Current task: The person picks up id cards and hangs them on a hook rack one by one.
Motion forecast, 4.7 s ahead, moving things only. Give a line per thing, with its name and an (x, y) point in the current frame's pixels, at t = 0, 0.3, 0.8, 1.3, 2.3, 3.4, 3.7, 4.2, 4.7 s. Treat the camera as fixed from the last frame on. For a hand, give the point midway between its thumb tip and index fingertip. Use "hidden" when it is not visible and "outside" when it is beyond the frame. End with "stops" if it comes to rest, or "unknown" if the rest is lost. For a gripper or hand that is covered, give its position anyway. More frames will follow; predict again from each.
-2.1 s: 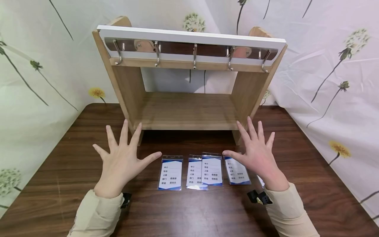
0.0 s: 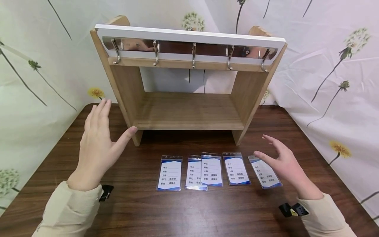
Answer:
blue and white ID card in clear sleeve: (265, 172) (265, 172) (265, 172) (265, 172) (265, 172) (264, 171) (264, 171) (264, 172) (266, 161)
left hand: (116, 114) (111, 106) (101, 84) (98, 61) (98, 19) (101, 24) stops
right hand: (252, 144) (254, 146) (254, 153) (256, 155) (256, 158) (253, 164) (254, 164) (256, 159) (260, 146)

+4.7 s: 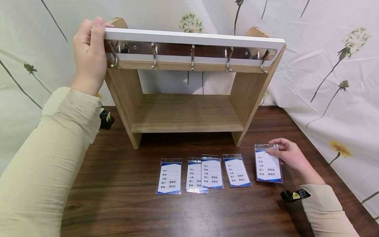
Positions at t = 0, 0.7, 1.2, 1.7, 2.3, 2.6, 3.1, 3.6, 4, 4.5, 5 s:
blue and white ID card in clear sleeve: (268, 163) (270, 149) (272, 137) (271, 124) (266, 111) (263, 103) (261, 96) (257, 94) (253, 90) stops
right hand: (259, 147) (262, 133) (265, 120) (265, 106) (262, 91) (264, 81) (262, 71) (258, 70) (256, 68) (261, 72) (263, 84)

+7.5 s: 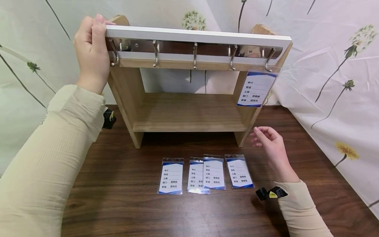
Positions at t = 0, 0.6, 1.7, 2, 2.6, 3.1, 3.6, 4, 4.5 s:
right hand: (248, 129) (240, 135) (233, 147) (232, 149) (231, 154) (231, 159) (232, 161) (233, 158) (236, 154)

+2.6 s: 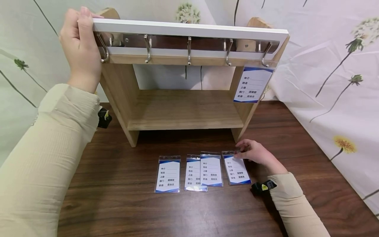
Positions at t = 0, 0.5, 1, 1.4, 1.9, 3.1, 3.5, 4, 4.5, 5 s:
blue and white ID card in clear sleeve: (236, 168) (236, 169) (236, 170) (237, 168) (238, 165) (238, 159) (237, 155) (237, 153) stops
right hand: (228, 151) (228, 156) (229, 158) (230, 155) (233, 151) (234, 145) (234, 142) (234, 139) stops

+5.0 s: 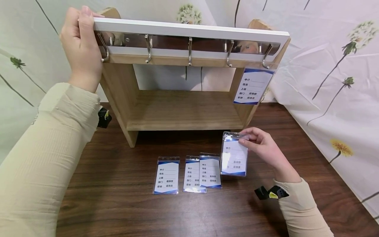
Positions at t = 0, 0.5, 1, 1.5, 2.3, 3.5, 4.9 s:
blue and white ID card in clear sleeve: (235, 154) (234, 151) (234, 149) (235, 141) (230, 125) (227, 95) (227, 91)
right hand: (233, 139) (234, 137) (237, 135) (237, 126) (232, 111) (229, 77) (226, 66)

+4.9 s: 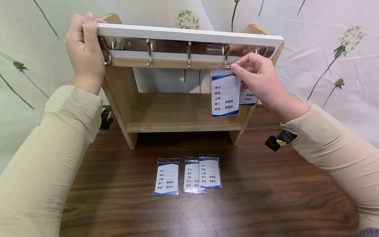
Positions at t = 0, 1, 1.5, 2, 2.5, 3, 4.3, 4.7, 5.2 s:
blue and white ID card in clear sleeve: (226, 93) (222, 89) (218, 87) (222, 87) stops
right hand: (224, 68) (223, 68) (223, 67) (229, 76) (232, 88) (231, 98) (224, 117) (221, 122) (217, 126)

